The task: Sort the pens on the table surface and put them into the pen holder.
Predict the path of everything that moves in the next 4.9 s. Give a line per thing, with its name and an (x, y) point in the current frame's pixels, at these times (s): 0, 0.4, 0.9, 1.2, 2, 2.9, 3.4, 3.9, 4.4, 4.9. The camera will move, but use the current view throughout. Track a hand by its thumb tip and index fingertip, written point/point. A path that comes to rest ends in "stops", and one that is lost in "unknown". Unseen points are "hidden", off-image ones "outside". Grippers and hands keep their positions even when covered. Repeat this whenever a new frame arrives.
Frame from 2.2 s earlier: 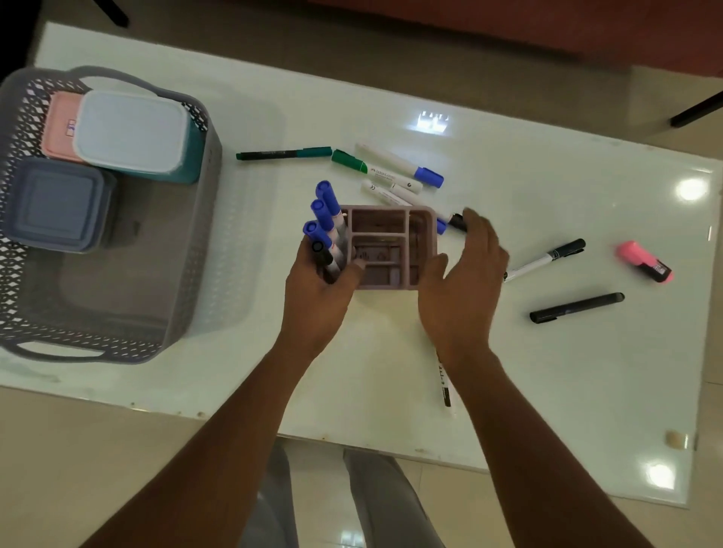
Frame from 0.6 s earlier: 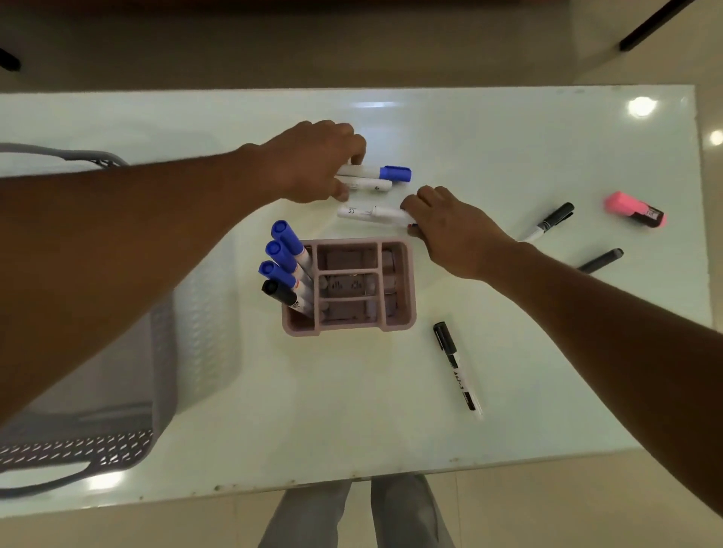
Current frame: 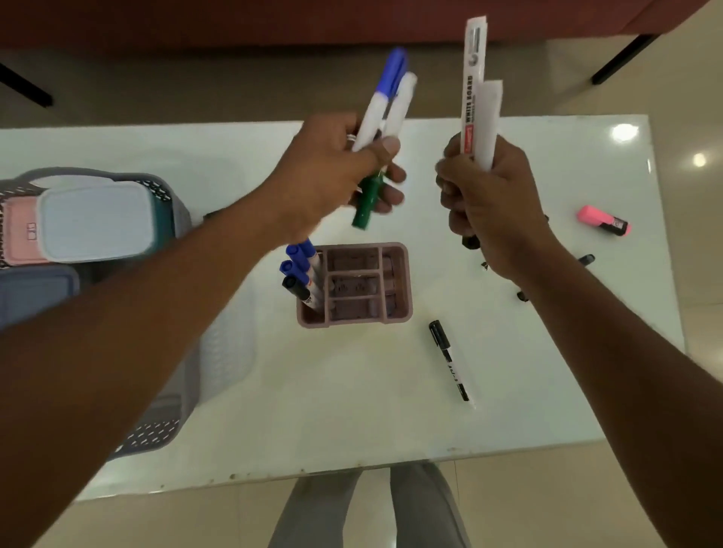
green-capped white marker: (384, 153) (407, 271) (416, 244) (412, 287) stops
blue-capped white marker: (378, 102) (374, 265) (342, 297) (354, 298) (396, 314) (410, 313) stops
blue-capped marker with red label: (472, 96) (422, 242) (434, 190) (412, 214) (470, 226) (419, 254) (390, 247) stops
black-capped white marker: (483, 153) (471, 251) (468, 213) (453, 226) (499, 265) (424, 221) (460, 231) (407, 274) (405, 258) (407, 241)
left hand: (394, 142)/(394, 139) (384, 269)/(416, 276) (382, 305)/(384, 286) (386, 302)/(385, 289) (414, 309)/(405, 278) (432, 296)/(418, 292) (433, 311)/(397, 279) (384, 298)/(377, 259) (387, 296)/(377, 259) (379, 300)/(368, 267)
right hand: (444, 159)/(452, 159) (412, 291)/(424, 263) (414, 238)/(433, 246) (410, 244)/(425, 251) (470, 251)/(462, 267) (433, 239)/(443, 235) (445, 210)/(438, 226) (420, 270)/(424, 271) (412, 249)/(414, 250) (397, 238)/(411, 218)

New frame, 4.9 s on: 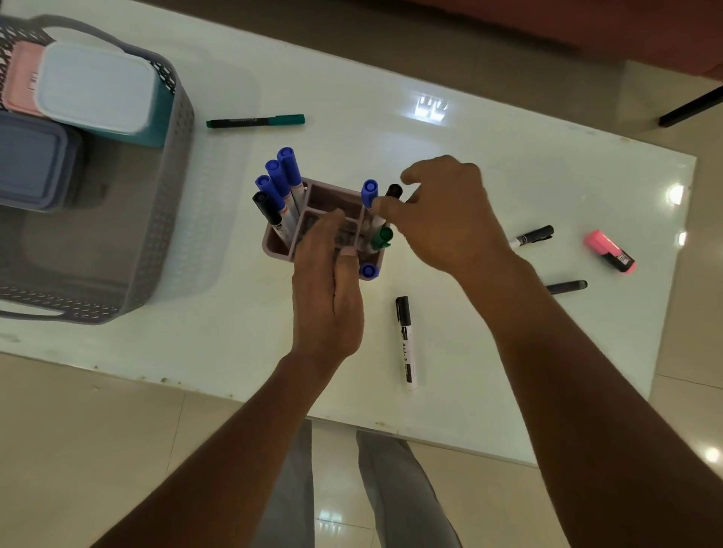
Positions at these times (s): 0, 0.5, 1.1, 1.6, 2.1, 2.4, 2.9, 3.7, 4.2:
slim white pen with black cap: (406, 340) (398, 308) (461, 267) (491, 248) (436, 247) (289, 217) (292, 256) (202, 239) (240, 219)
slim white pen with black cap: (525, 238) (525, 238) (525, 238) (537, 235) (504, 173) (314, 147) (324, 206) (283, 224) hidden
all-black pen: (564, 287) (539, 290) (531, 296) (546, 281) (521, 201) (405, 217) (381, 257) stops
left hand: (341, 245)/(344, 214) (449, 324)/(434, 332) (467, 283)/(466, 284) (500, 259)/(487, 261) (485, 242)/(484, 213) (325, 209)/(311, 189) (310, 251)/(301, 221) (204, 243)/(210, 230) (244, 235)/(233, 209)
right hand: (380, 192)/(403, 180) (500, 302)/(493, 302) (532, 292)/(551, 275) (545, 297)/(549, 268) (483, 204)/(465, 211) (379, 215)/(384, 236) (408, 219)/(395, 210) (274, 232)/(272, 223) (296, 239)/(278, 212)

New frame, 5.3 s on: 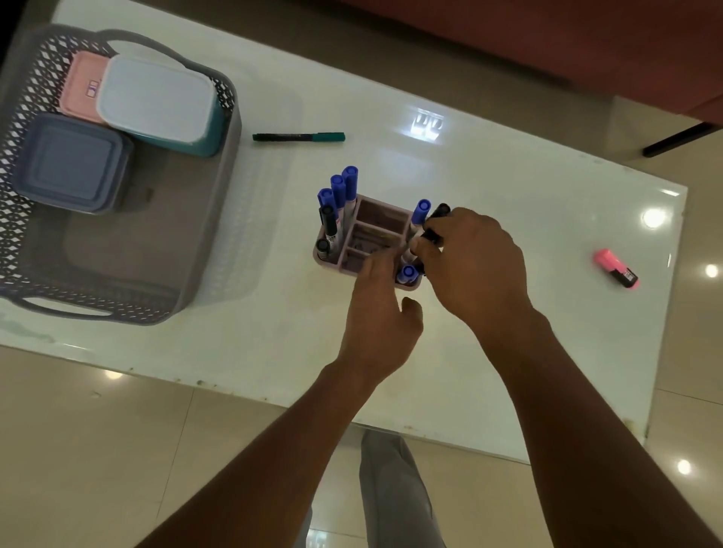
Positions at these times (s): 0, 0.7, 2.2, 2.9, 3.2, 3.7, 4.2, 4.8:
pink highlighter: (616, 268) (616, 268) (599, 225) (391, 194) (367, 207) stops
thin black pen with green cap: (298, 137) (298, 137) (298, 137) (298, 137) (298, 137) (312, 145) (409, 115) (357, 212)
left hand: (413, 301)/(411, 257) (415, 284)/(405, 245) (605, 221)/(592, 202) (381, 157)/(397, 147) (328, 142)/(349, 142) (291, 152)/(294, 127) (380, 117)/(389, 111) (305, 200)/(320, 191)
right hand: (424, 227)/(429, 229) (442, 243)/(423, 229) (596, 229)/(606, 226) (389, 192)/(398, 183) (401, 209)/(399, 195) (397, 187)/(408, 177) (406, 78)/(425, 64) (332, 199)/(340, 175)

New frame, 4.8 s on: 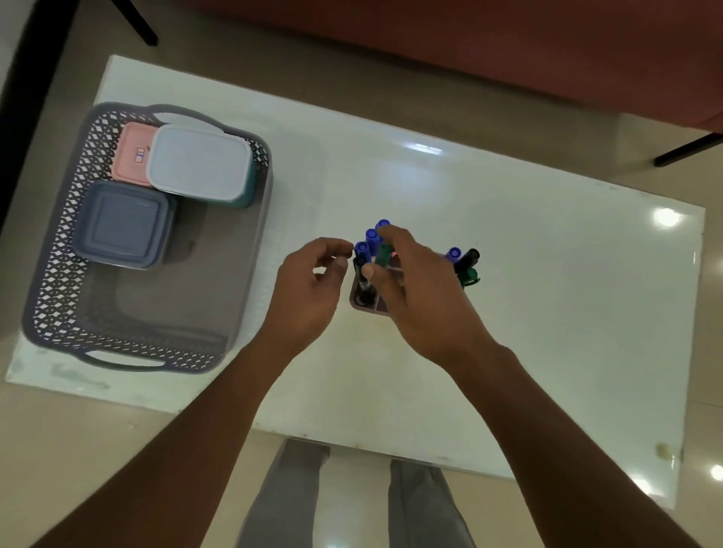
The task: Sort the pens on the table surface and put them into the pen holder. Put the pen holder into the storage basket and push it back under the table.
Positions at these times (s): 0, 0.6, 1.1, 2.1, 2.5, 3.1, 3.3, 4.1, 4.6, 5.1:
pink divided pen holder: (375, 294) (375, 294) (401, 274) (260, 264) (250, 303) (266, 301) stops
gray storage basket: (152, 240) (152, 240) (152, 240) (152, 240) (152, 240) (152, 240) (152, 240) (146, 301) outside outside
thin black pen with green cap: (383, 256) (210, 301) stops
left hand: (339, 256)/(353, 246) (334, 289)/(350, 273) (343, 270)/(356, 267) (35, 285)/(47, 267) (54, 322)/(76, 297) (34, 298)/(66, 278) outside/(12, 238) (29, 344)/(36, 353) outside outside
right hand: (369, 261)/(373, 234) (397, 270)/(379, 264) (466, 302)/(453, 297) (198, 309)/(182, 290) (171, 342)/(140, 310) (201, 325)/(203, 305) (236, 302)/(238, 288) (212, 384)/(206, 393) outside outside

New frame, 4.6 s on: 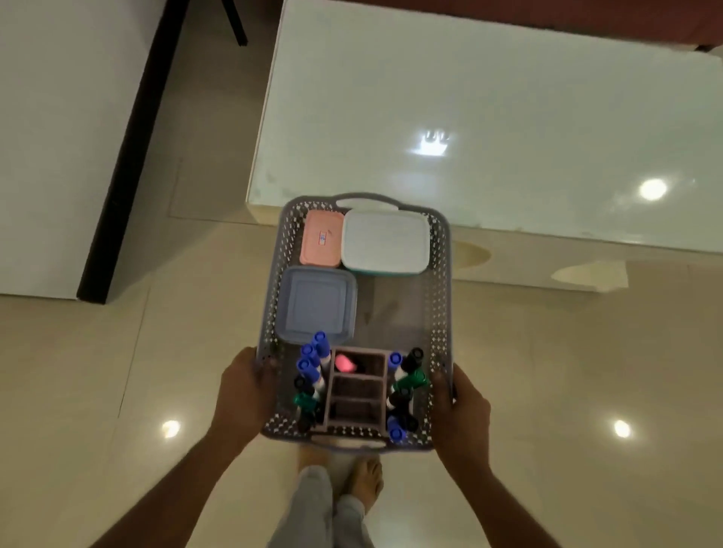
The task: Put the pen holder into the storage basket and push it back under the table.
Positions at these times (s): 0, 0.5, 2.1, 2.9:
gray storage basket: (356, 322) (358, 379) (373, 252) (372, 237)
left hand: (271, 355)/(266, 368) (289, 406)/(291, 413) (337, 270)/(338, 270) (332, 235)/(338, 235)
right hand: (440, 372)/(430, 362) (422, 419)/(413, 413) (397, 286)/(393, 281) (390, 254)/(387, 248)

